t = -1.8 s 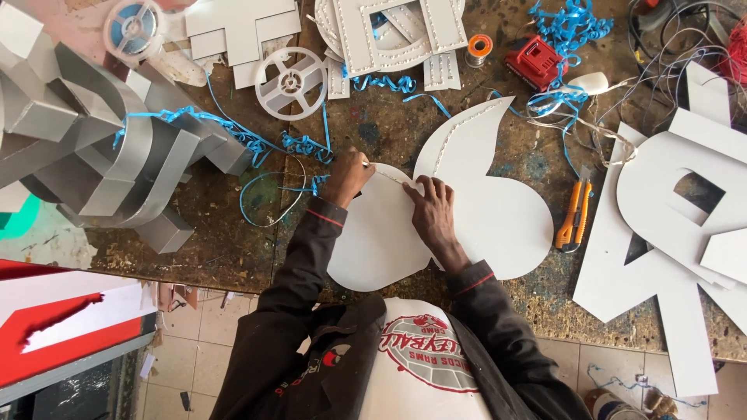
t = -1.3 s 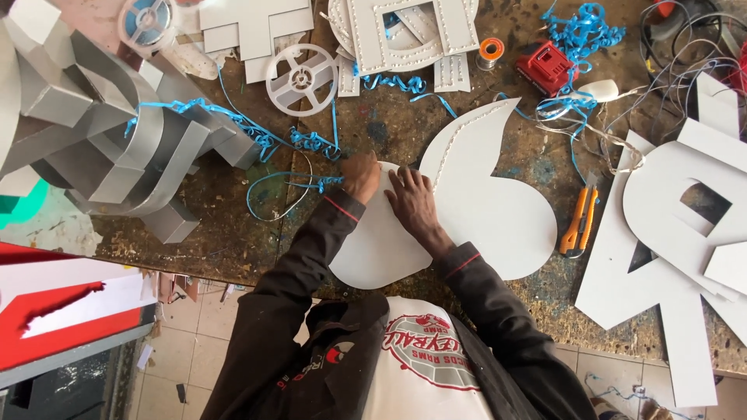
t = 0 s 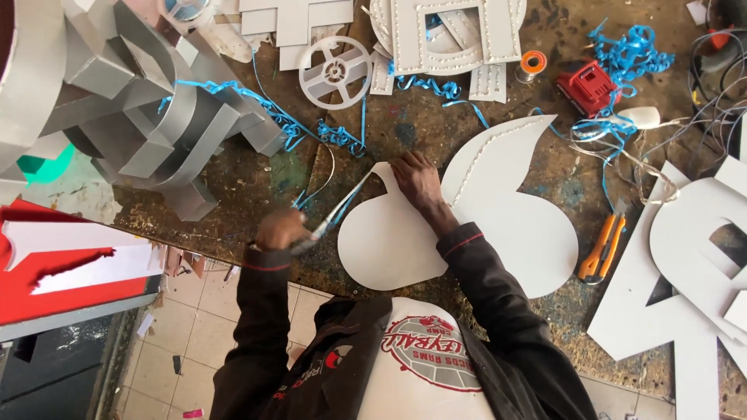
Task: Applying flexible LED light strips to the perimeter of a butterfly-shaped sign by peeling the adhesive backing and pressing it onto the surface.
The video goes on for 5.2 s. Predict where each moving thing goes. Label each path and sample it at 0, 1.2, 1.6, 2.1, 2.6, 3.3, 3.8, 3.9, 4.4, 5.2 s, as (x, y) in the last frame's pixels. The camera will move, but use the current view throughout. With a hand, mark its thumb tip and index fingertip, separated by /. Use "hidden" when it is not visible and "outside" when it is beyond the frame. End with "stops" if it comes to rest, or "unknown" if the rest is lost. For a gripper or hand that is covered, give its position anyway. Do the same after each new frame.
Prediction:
white flexible LED strip: (371, 175) (376, 171) (376, 171) (377, 171) (376, 170) (375, 172) (380, 177) (380, 177) (377, 184) (390, 189)
blue adhesive backing ribbon: (338, 212) (354, 212) (364, 212) (295, 227) (295, 227) (295, 227) (375, 204) (375, 204) (371, 206) (347, 238)
left hand: (316, 235)/(306, 215) (369, 178)/(372, 187) (372, 178)/(377, 187) (374, 181)/(377, 190) (371, 176)/(375, 187) (373, 180)/(378, 191) (380, 180)/(388, 190) (379, 179)/(387, 187) (379, 182)/(384, 191) (395, 199)/(401, 206)
right hand: (392, 163)/(391, 162) (387, 168)/(386, 166) (385, 164)/(386, 164) (386, 165)/(388, 163) (382, 166)/(392, 165) (381, 166)/(388, 156) (386, 164)/(385, 161) (384, 172)/(384, 168) (375, 178)/(376, 177) (396, 178)/(377, 177)

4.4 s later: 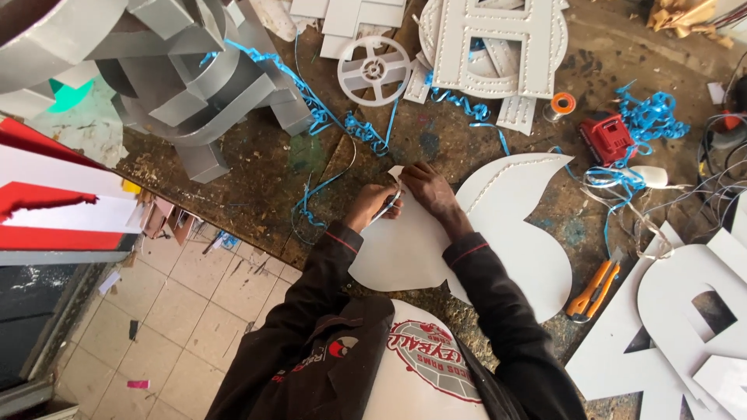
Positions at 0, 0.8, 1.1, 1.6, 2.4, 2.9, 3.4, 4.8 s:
white flexible LED strip: (398, 187) (409, 195) (406, 199) (415, 203) (410, 193) (411, 198) (408, 190) (415, 211)
blue adhesive backing ribbon: (385, 208) (354, 234) (351, 233) (366, 240) (395, 249) stops
left hand: (400, 186)/(402, 196) (412, 205)/(415, 213) (416, 216)/(418, 228) (444, 253)/(437, 267) (401, 181)/(403, 180) (403, 177)/(405, 174) (409, 170)/(409, 169) (408, 199)/(402, 200)
right hand: (398, 180)/(398, 180) (416, 186)/(399, 180) (416, 188)/(397, 179) (403, 183)/(399, 176) (414, 209)/(425, 213) (414, 213)/(427, 206) (414, 203)/(422, 209) (422, 236)/(410, 244)

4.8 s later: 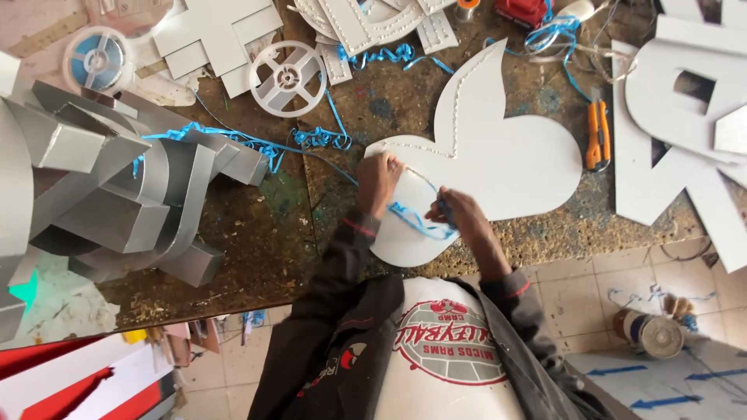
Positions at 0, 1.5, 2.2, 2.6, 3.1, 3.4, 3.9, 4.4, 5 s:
white flexible LED strip: (418, 174) (403, 182) (391, 184) (391, 185) (389, 185) (391, 186) (386, 189) (376, 202) (373, 207)
blue adhesive backing ribbon: (418, 222) (421, 230) (396, 236) (394, 235) (395, 234) (393, 234) (390, 236) (362, 244) (360, 264)
left hand: (403, 169)/(398, 173) (408, 193)/(405, 192) (378, 203)/(386, 210) (379, 205)/(385, 211) (374, 200)/(381, 206) (375, 202)/(381, 214) (375, 203)/(374, 207) (353, 253)/(350, 266) (370, 256)/(356, 248)
right hand: (441, 189)/(435, 204) (404, 175)/(403, 171) (403, 170)/(405, 167) (405, 169)/(409, 167) (405, 167)/(414, 163) (405, 172)/(409, 166) (387, 205)/(403, 173) (378, 221)/(385, 186) (370, 210)/(362, 219)

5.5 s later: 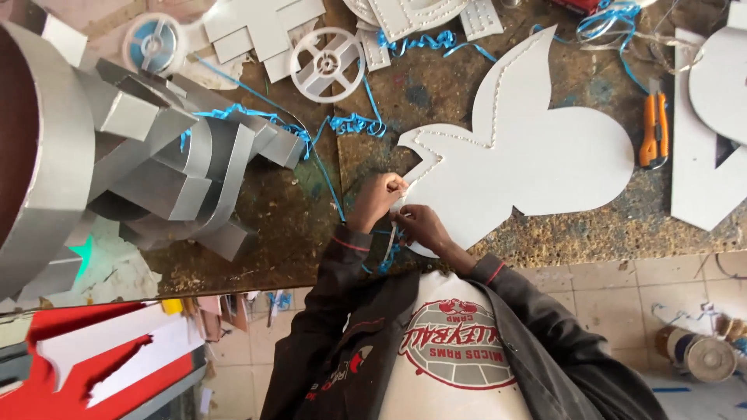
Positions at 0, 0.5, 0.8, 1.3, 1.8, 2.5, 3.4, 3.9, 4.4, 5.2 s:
white flexible LED strip: (409, 189) (400, 196) (397, 198) (401, 205) (404, 214) (403, 212) (407, 207) (413, 195) (410, 188) (405, 200)
blue adhesive backing ribbon: (391, 251) (391, 251) (391, 251) (391, 251) (391, 251) (391, 251) (432, 248) (371, 175) (337, 206) (281, 258)
left hand: (404, 192)/(406, 185) (410, 181)/(408, 181) (408, 186)/(404, 184) (404, 190)/(400, 191) (406, 201)/(398, 198) (409, 195)/(404, 193) (461, 266)/(454, 237) (321, 130)/(328, 123) unknown
right hand: (393, 212)/(396, 220) (385, 214)/(389, 220) (387, 213)/(390, 219) (395, 226)/(399, 238) (398, 237)/(406, 247) (400, 252)/(412, 260) (445, 212)/(436, 227) (458, 213)/(451, 217) (452, 216)/(449, 218) (436, 223)/(427, 232)

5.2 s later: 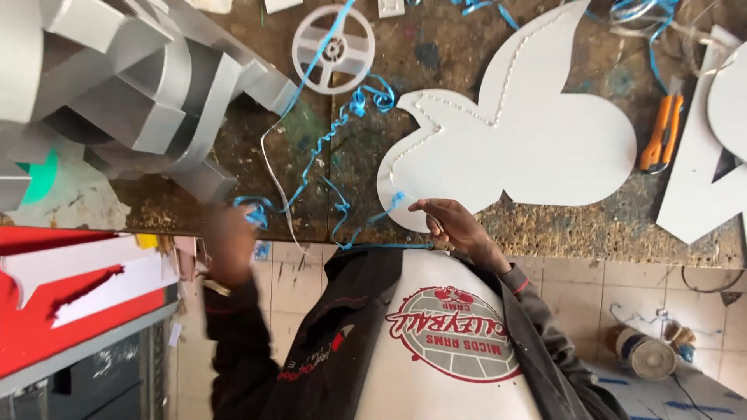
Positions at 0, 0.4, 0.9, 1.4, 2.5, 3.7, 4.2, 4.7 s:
white flexible LED strip: (392, 169) (390, 174) (387, 178) (387, 179) (384, 191) (389, 198) stops
blue adhesive backing ribbon: (254, 210) (392, 220) (394, 253) (334, 256) stops
left hand: (251, 217)/(259, 216) (402, 212)/(400, 212) (451, 289)/(455, 283) (380, 161)/(380, 163) (393, 177)/(379, 177) (392, 174)/(378, 186) (391, 194)/(382, 193) (391, 193)/(384, 194)
right hand: (420, 198)/(409, 205) (421, 199)/(417, 208) (398, 184)/(395, 206) (380, 200)/(380, 212) (372, 205)/(381, 211) (386, 214)/(389, 228) (401, 220)/(406, 238) (391, 219)/(405, 243)

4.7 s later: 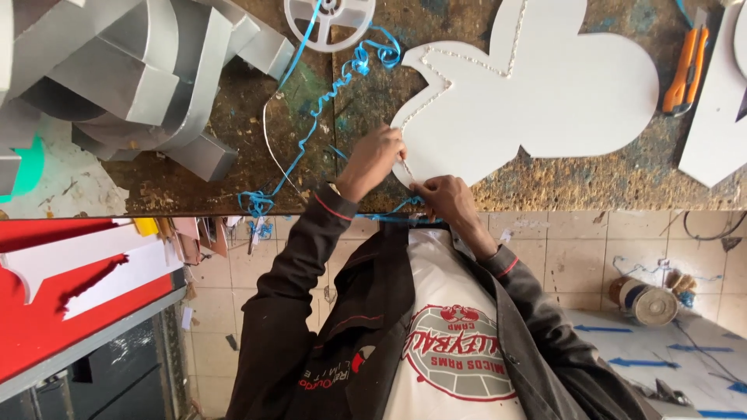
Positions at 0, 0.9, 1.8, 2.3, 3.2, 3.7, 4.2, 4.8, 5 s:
white flexible LED strip: (406, 169) (409, 176) (415, 187) (419, 197) (439, 192) (441, 191) (432, 194) stops
left hand: (404, 159)/(398, 160) (416, 179)/(407, 178) (413, 171)/(403, 173) (419, 189)/(411, 187) (418, 188)/(417, 190) (419, 187)/(413, 191) (414, 187)/(414, 195) (417, 189)/(416, 188) (415, 189)/(416, 185)
right hand: (408, 185)/(424, 209) (410, 193)/(426, 214) (421, 215)/(433, 224) (431, 214)/(438, 221) (466, 199)/(483, 207) (511, 184)/(530, 167) (454, 199)/(459, 201) (462, 200)/(470, 201) (465, 197)/(476, 198)

